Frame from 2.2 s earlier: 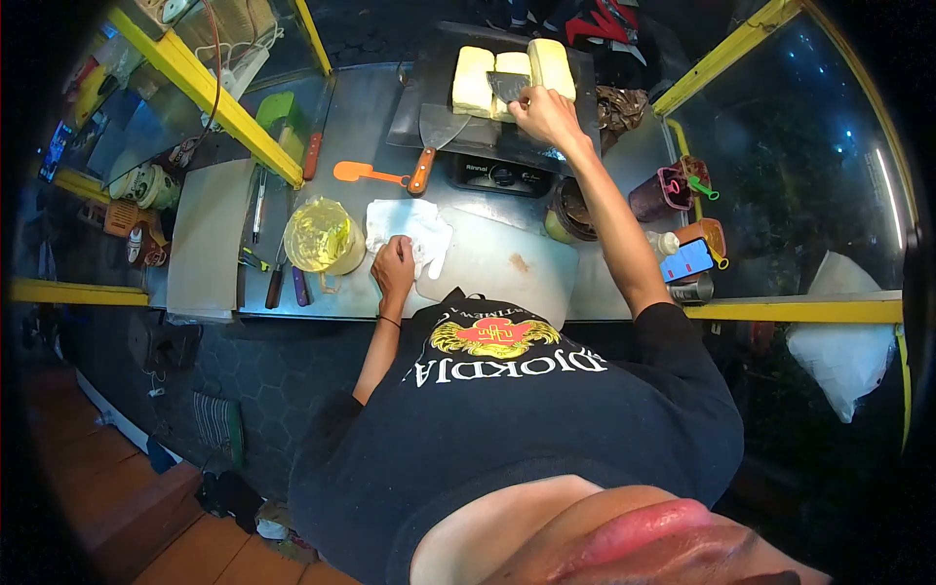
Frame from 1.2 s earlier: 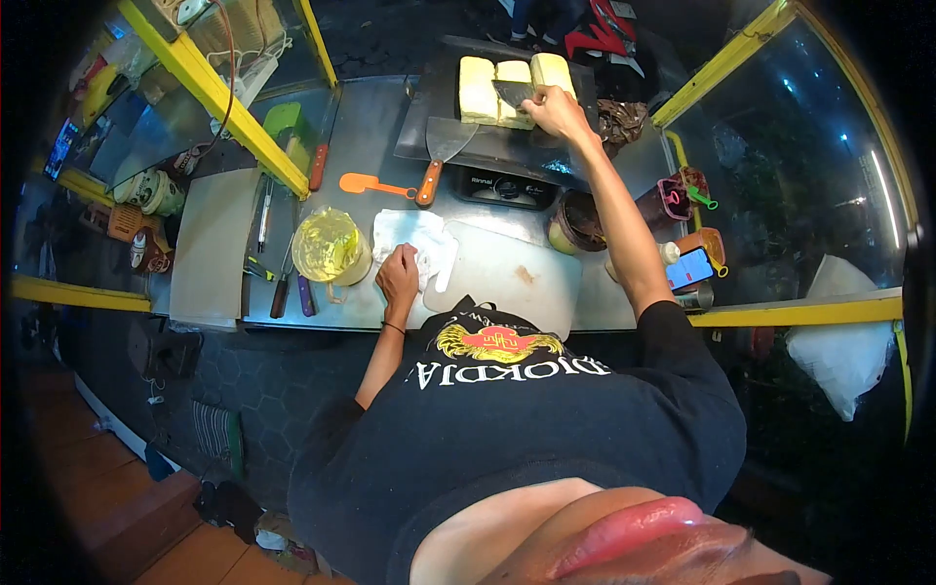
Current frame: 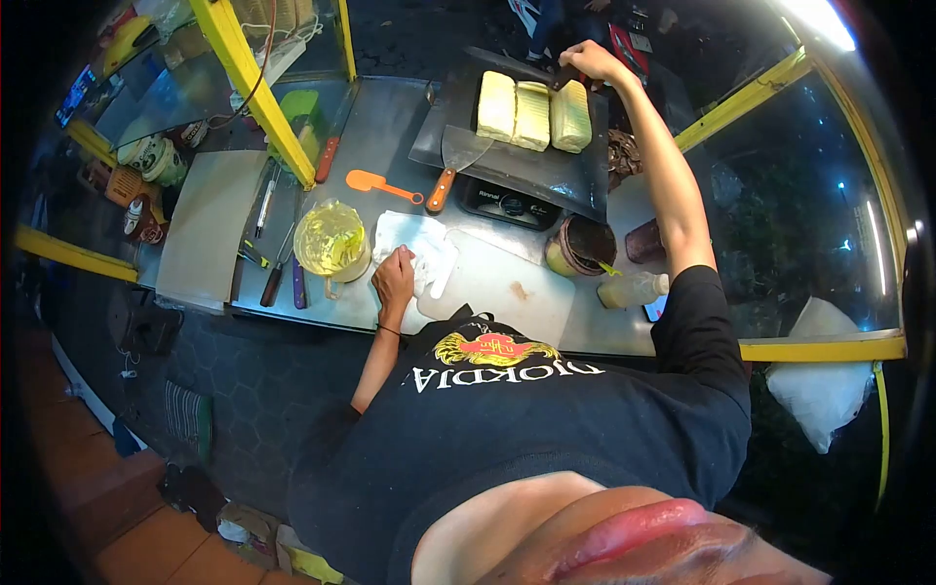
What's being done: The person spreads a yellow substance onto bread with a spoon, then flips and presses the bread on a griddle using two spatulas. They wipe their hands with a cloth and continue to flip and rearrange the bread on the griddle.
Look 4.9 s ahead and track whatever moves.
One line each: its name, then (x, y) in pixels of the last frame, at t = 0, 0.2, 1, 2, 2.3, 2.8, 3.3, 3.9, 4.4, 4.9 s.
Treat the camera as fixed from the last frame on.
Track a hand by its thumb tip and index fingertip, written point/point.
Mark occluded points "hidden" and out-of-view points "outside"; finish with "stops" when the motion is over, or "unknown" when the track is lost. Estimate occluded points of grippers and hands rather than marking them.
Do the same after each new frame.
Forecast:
metal spatula with dark wooden handle: (560, 70) (544, 93) (543, 129) (540, 120) (540, 121) (541, 124) (541, 118) (551, 168) (560, 177) (580, 102)
metal spatula with orange-brown wooden handle: (453, 164) (453, 164) (453, 164) (453, 164) (448, 184) (506, 235) (470, 212) (423, 165) (473, 103) (461, 158)
split-open bread loaf (two joined halves): (513, 111) (513, 111) (513, 111) (513, 111) (513, 111) (513, 111) (513, 111) (513, 111) (521, 129) (514, 121)
left hand: (404, 245)/(409, 254) (405, 246)/(410, 255) (407, 247)/(412, 257) (410, 246)/(413, 255) (396, 214)/(418, 210) (454, 235)/(479, 250) (426, 242)/(438, 259) (410, 207)/(409, 227) (480, 108)/(461, 115) (440, 184)/(438, 206)
right hand: (559, 57)/(559, 61) (549, 73)/(550, 78) (546, 139)/(553, 137) (541, 130)/(549, 131) (540, 131)/(548, 131) (543, 135)/(552, 134) (543, 129)/(550, 128) (591, 170)/(588, 167) (558, 205)/(563, 192) (583, 119)/(584, 107)

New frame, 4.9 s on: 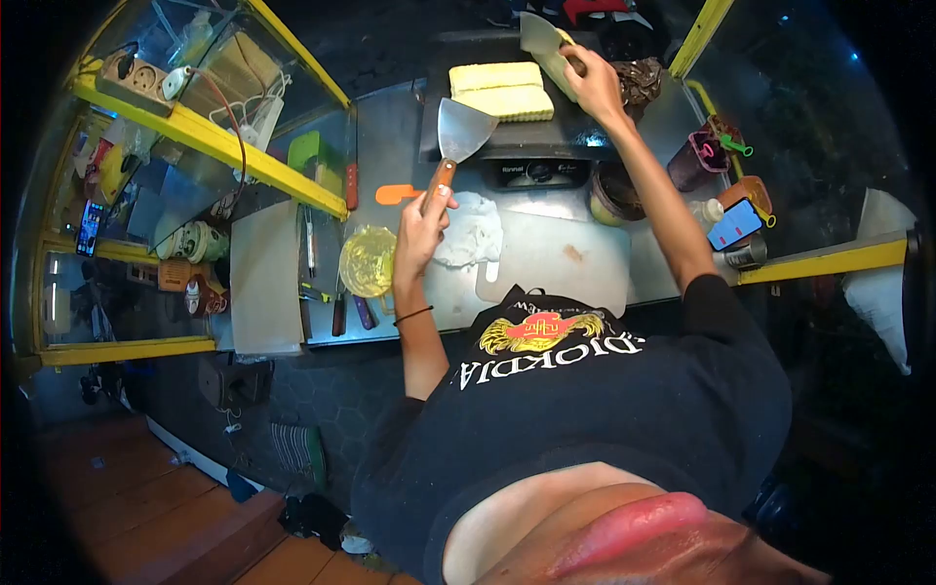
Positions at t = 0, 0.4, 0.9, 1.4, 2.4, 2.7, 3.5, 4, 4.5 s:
metal spatula with dark wooden handle: (556, 48) (563, 81) (557, 82) (528, 79) (522, 99) (526, 85) (524, 91) (532, 84) (527, 92)
metal spatula with orange-brown wooden handle: (455, 151) (448, 135) (441, 167) (461, 186) (469, 177) (472, 181) (465, 182) (480, 182) (474, 173)
left hand: (445, 183)/(453, 202) (449, 158)/(457, 178) (442, 196)/(457, 209) (461, 218)/(479, 231) (468, 209)/(485, 222) (471, 213)/(490, 225) (467, 216)/(487, 224) (476, 214)/(495, 225) (476, 209)/(495, 219)
right hand: (567, 65)/(563, 51) (572, 103)/(566, 85) (593, 87)/(586, 85) (545, 84)/(556, 88) (543, 102)/(549, 98) (544, 79)/(550, 78) (547, 89)/(555, 90) (566, 67)/(564, 71) (557, 85)/(558, 84)

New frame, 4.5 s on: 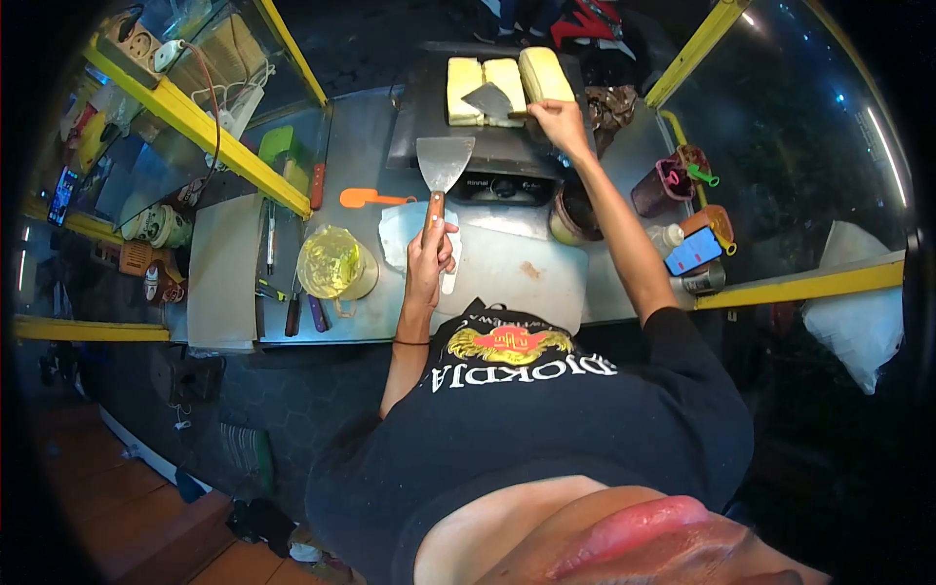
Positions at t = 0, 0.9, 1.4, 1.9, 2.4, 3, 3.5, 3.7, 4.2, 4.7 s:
metal spatula with dark wooden handle: (502, 108) (570, 125) (529, 132) (558, 96) (524, 127) (538, 96) (500, 100) (493, 104) (489, 89) (482, 92)
metal spatula with orange-brown wooden handle: (440, 181) (402, 152) (429, 109) (374, 115) (414, 100) (393, 164) (406, 195) (407, 205) (395, 191) (412, 191)
split-open bread loaf (two joined halves): (486, 92) (486, 92) (483, 119) (471, 106) (470, 105) (463, 110) stops
left hand: (438, 218)/(456, 229) (402, 177)/(412, 195) (427, 108)/(422, 128) (362, 137)/(373, 156) (410, 109)/(414, 128) (381, 187)/(394, 204) (393, 228)/(410, 221) (394, 236)/(419, 248) (387, 226)/(407, 236) (403, 226)/(424, 236)
right hand: (532, 104)/(533, 103) (589, 155)/(586, 141) (556, 112)/(546, 118) (583, 108)/(575, 101) (551, 108)/(539, 112) (573, 104)/(565, 98) (519, 112)/(520, 109) (502, 112)/(507, 108) (501, 93)/(505, 91) (495, 91)/(500, 90)

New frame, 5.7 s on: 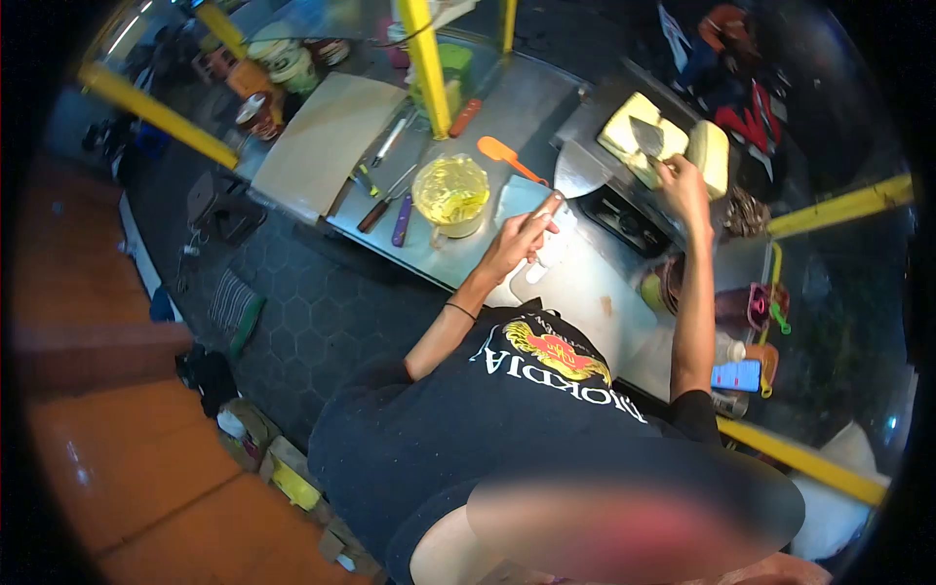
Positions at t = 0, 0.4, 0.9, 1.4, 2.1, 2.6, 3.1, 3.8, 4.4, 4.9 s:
metal spatula with dark wooden handle: (655, 149) (655, 149) (665, 147) (669, 147) (675, 162) (677, 162) (672, 163) (673, 165) (701, 123) (679, 141)
metal spatula with orange-brown wooden handle: (569, 184) (581, 186) (583, 184) (578, 187) (571, 185) (579, 184) (581, 188) (598, 195) (633, 197) (642, 202)
left hand: (548, 215)/(556, 232) (558, 213)/(565, 231) (560, 213)/(567, 231) (555, 214)/(564, 232) (548, 215)/(558, 233) (557, 213)/(566, 231) (560, 216)/(569, 234) (573, 221)/(579, 239) (614, 217)/(612, 238) (628, 216)/(625, 237)
right hand: (660, 159)/(666, 160) (665, 162)/(667, 160) (667, 160)/(673, 159) (682, 157)/(685, 161) (684, 175)/(689, 176) (691, 174)/(695, 175) (687, 178)/(689, 180) (687, 175)/(688, 176) (711, 127)/(707, 113) (683, 149)/(675, 135)

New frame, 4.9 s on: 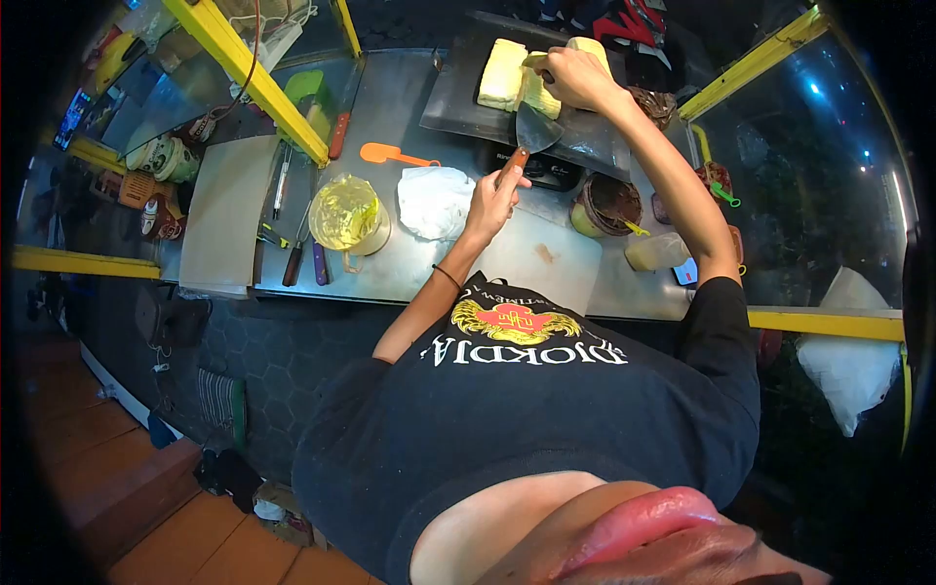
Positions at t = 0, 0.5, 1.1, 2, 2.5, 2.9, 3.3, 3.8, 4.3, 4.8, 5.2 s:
metal spatula with dark wooden handle: (544, 67) (558, 115) (562, 72) (541, 38) (538, 51) (552, 37) (562, 24) (656, 94) (623, 141) (630, 69) (647, 126)
metal spatula with orange-brown wooden handle: (529, 142) (529, 143) (475, 163) (452, 162) (460, 161) (464, 159) (468, 155) (450, 100) (461, 65) (543, 48) (546, 96)
whole ridged bread loaf: (591, 69) (591, 69) (591, 69) (591, 69) (591, 69) (591, 69) (591, 69) (591, 69) (580, 83) (597, 52) (607, 80)
left hand: (519, 162)/(527, 183) (517, 166)/(526, 187) (461, 197)/(478, 211) (439, 199)/(459, 208) (445, 197)/(465, 207) (449, 194)/(469, 206) (456, 191)/(473, 203) (448, 129)/(449, 150) (456, 90)/(454, 106) (536, 70)/(533, 86) (535, 120)/(520, 129)
right hand: (551, 72)/(539, 63) (571, 123)/(565, 113) (588, 36)/(585, 46) (540, 6)/(553, 11) (570, 44)/(571, 51) (581, 30)/(579, 30) (580, 20)/(577, 8) (670, 103)/(670, 98) (659, 140)/(650, 141) (633, 89)/(630, 82) (652, 138)/(653, 134)

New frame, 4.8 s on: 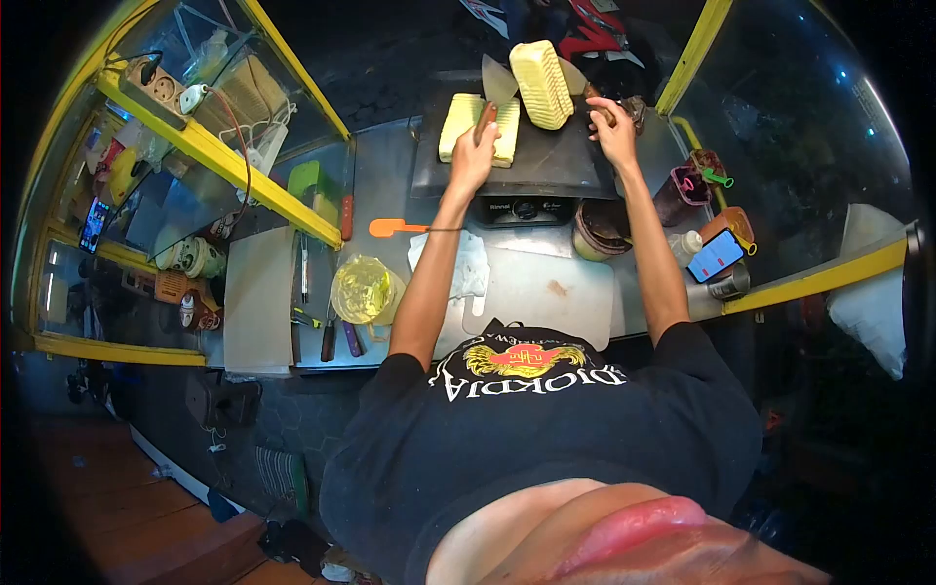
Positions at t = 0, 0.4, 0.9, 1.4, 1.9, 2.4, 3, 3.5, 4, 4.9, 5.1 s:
metal spatula with dark wooden handle: (582, 88) (612, 138) (607, 139) (562, 153) (544, 146) (570, 151) (529, 128) (548, 140) (501, 114) (506, 127) (505, 123)
metal spatula with orange-brown wooden handle: (494, 97) (509, 142) (419, 146) (450, 168) (441, 146) (395, 161) (426, 136) (411, 176) (411, 212) (439, 209) (440, 209)
split-open bread loaf (two joined halves): (480, 130) (480, 130) (480, 130) (498, 138) (495, 147) (479, 145) (480, 119) (481, 141) stops
whole ridged bread loaf: (541, 85) (550, 111) stops
left hand: (494, 120)/(498, 135) (504, 169)/(496, 180) (419, 172)/(423, 187) (448, 199)/(443, 211) (438, 160)/(444, 179) (384, 185)/(396, 199) (424, 155)/(430, 169) (410, 201)/(407, 214) (405, 247)/(421, 258) (429, 239)/(447, 251) (431, 241)/(449, 250)
right hand: (591, 106)/(587, 100) (621, 149)/(621, 144) (630, 156)/(630, 151) (565, 167)/(567, 160) (552, 132)/(548, 134) (602, 147)/(597, 146) (541, 121)/(535, 121) (588, 147)/(582, 142) (518, 127)/(524, 122) stops

